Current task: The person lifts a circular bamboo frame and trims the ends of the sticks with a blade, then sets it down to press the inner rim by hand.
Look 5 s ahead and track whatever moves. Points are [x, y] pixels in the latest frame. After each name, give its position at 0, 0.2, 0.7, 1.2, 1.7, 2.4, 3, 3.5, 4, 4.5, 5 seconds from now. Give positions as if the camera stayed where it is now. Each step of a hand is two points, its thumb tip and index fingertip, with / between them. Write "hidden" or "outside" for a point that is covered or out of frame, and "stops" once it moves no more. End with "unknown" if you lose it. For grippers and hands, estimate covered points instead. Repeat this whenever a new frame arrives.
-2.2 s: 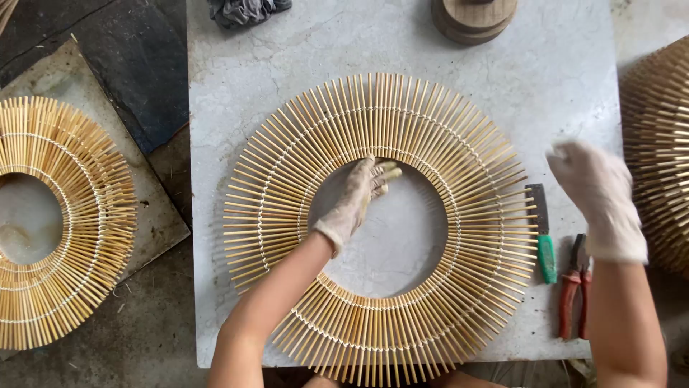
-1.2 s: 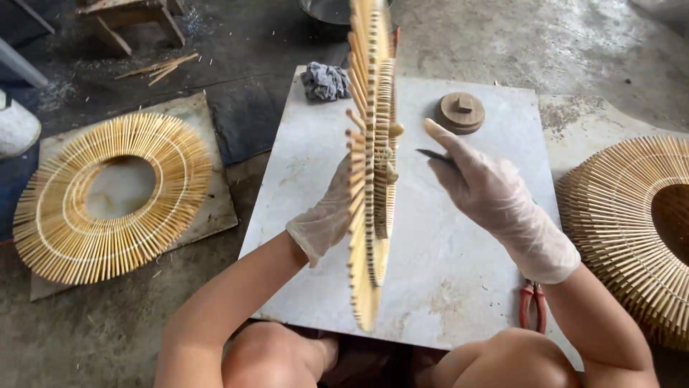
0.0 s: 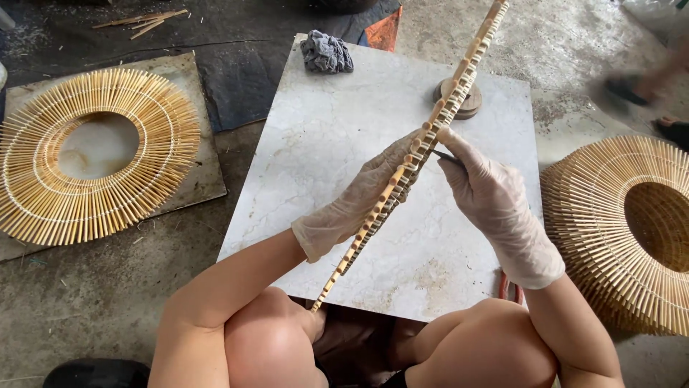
green-handled blade: [463, 166] [462, 175] [460, 182] [457, 180] [462, 171] [458, 182] [458, 185] [445, 195] [446, 193] [443, 193] [437, 207]
left hand: [408, 146]/[427, 134] [408, 148]/[426, 134] [410, 142]/[427, 134] [406, 140]/[425, 126] [409, 140]/[426, 122] [414, 132]/[434, 120] [411, 132]/[431, 124] [404, 123]/[422, 112] [411, 125]/[430, 115] stops
right hand: [442, 164]/[446, 131] [438, 174]/[444, 129] [431, 178]/[442, 131] [434, 176]/[439, 129] [435, 169]/[440, 123] [436, 182]/[446, 126] [434, 186]/[449, 125] [420, 192]/[427, 135] [420, 200]/[434, 136] [418, 195]/[426, 147] [414, 211]/[426, 149]

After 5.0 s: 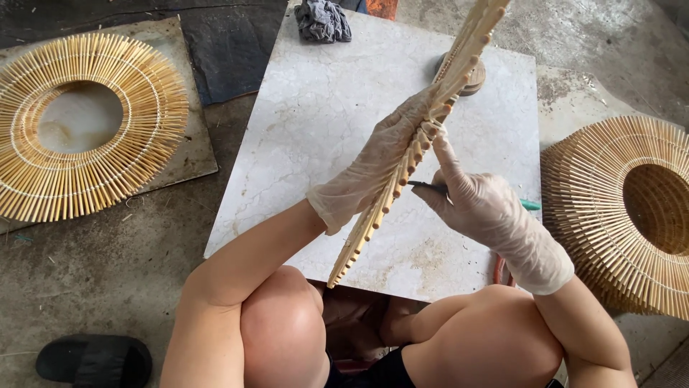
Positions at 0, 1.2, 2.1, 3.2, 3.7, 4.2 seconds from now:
circular bamboo stick frame: [415, 148] [414, 139] [408, 141] [386, 129] [363, 190] [367, 190]
green-handled blade: [448, 191] [449, 185] [453, 185] [504, 204] [479, 247] [479, 247]
left hand: [420, 102]/[440, 97] [420, 98]/[440, 99] [417, 94]/[434, 94] [417, 119]/[416, 105] [410, 216]/[404, 209] [329, 196]/[321, 191]
right hand: [421, 194]/[438, 129] [422, 189]/[432, 131] [417, 187]/[428, 133] [499, 171]/[494, 172] [482, 203]/[485, 199] [382, 243]/[385, 233]

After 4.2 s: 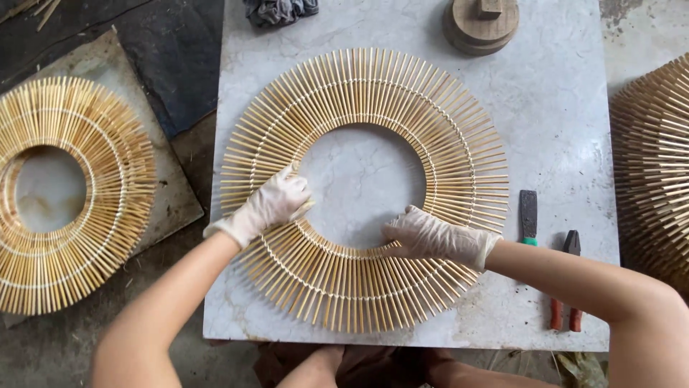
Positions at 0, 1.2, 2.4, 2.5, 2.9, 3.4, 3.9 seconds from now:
circular bamboo stick frame: [363, 189] [381, 210] stops
left hand: [317, 206]/[307, 200] [397, 159]/[388, 104] [393, 156]/[376, 104] [392, 157]/[377, 106] [389, 158]/[381, 109] [390, 154]/[379, 107] [391, 158]/[386, 111]
right hand: [386, 255]/[393, 238] [415, 83]/[413, 71] [410, 79]/[418, 72] [399, 79]/[404, 67] [390, 79]/[388, 74] [396, 78]/[393, 67] [407, 86]/[410, 86]

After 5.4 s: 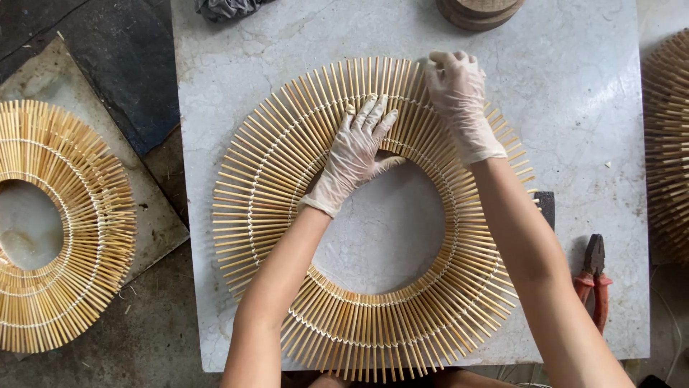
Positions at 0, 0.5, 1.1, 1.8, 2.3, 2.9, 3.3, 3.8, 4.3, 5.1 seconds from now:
circular bamboo stick frame: [374, 220] [374, 221] [377, 222] [379, 223] [378, 222] [389, 222] [394, 221] [386, 218] [386, 218] [364, 188]
green-handled blade: [546, 213] [546, 213] [546, 213] [546, 213] [546, 213] [546, 213] [546, 213] [546, 213] [546, 213] outside
left hand: [403, 164]/[393, 106] [400, 161]/[393, 108] [398, 157]/[392, 107] [406, 162]/[401, 110] [407, 160]/[399, 109] [395, 152]/[368, 105] [404, 153]/[397, 106] [377, 152]/[362, 110] [279, 209]/[286, 192] [288, 75]/[341, 74]
right hand: [429, 65]/[433, 60] [426, 65]/[431, 52] [422, 66]/[418, 56] [433, 67]/[436, 69] [438, 66]/[441, 68] [409, 62]/[409, 44] [413, 59]/[410, 53] [460, 51]/[457, 49] [546, 94]/[540, 84] [560, 215]/[562, 199]

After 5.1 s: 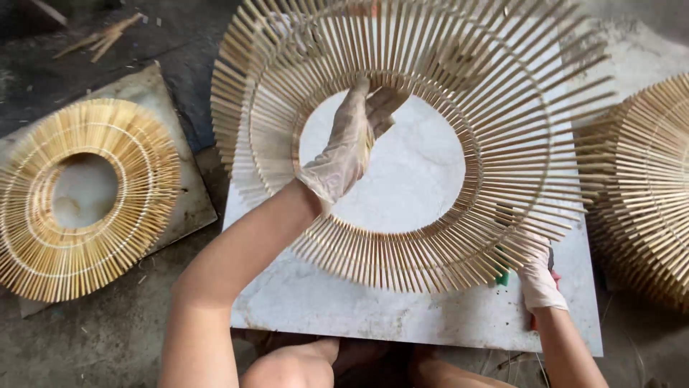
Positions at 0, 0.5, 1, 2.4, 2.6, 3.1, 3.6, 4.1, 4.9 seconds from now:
circular bamboo stick frame: [393, 145] [360, 186] [358, 201] [355, 240] [358, 235] [363, 233] [366, 223] [357, 235] [359, 235]
green-handled blade: [503, 246] hidden hidden hidden hidden hidden outside outside outside
left hand: [362, 78]/[386, 88] [340, 101]/[392, 105] [351, 174]/[379, 132] [361, 187]/[387, 138] [367, 186]/[394, 138] [362, 173]/[389, 128] [378, 173]/[400, 129] [372, 170]/[395, 121] [366, 153]/[406, 134]
right hand: [517, 235]/[518, 227] [488, 178]/[478, 141] [391, 261]/[373, 213] [394, 249]/[384, 207] [398, 259]/[391, 200] [394, 261]/[390, 200] [395, 257]/[390, 206] [391, 259]/[386, 203] [392, 246]/[381, 211]

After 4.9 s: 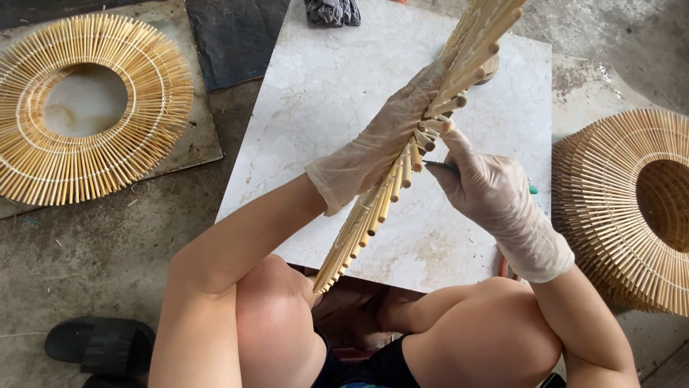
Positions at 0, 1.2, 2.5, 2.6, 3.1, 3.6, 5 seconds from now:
circular bamboo stick frame: [415, 145] [420, 142] [379, 142] [361, 155] [336, 172] [343, 177] [369, 209]
green-handled blade: [458, 171] [455, 186] [485, 204] [473, 222] [472, 244] stops
left hand: [439, 76]/[460, 80] [445, 76]/[460, 64] [414, 136]/[411, 115] [406, 157]/[402, 138] [388, 190]/[385, 178] [308, 189]/[309, 177] [377, 169]/[372, 127]
right hand: [432, 167]/[444, 120] [428, 186]/[455, 118] [489, 175]/[491, 179] [477, 196]/[482, 198] [433, 191]/[432, 189] [350, 229]/[358, 220] [378, 115]/[377, 109]

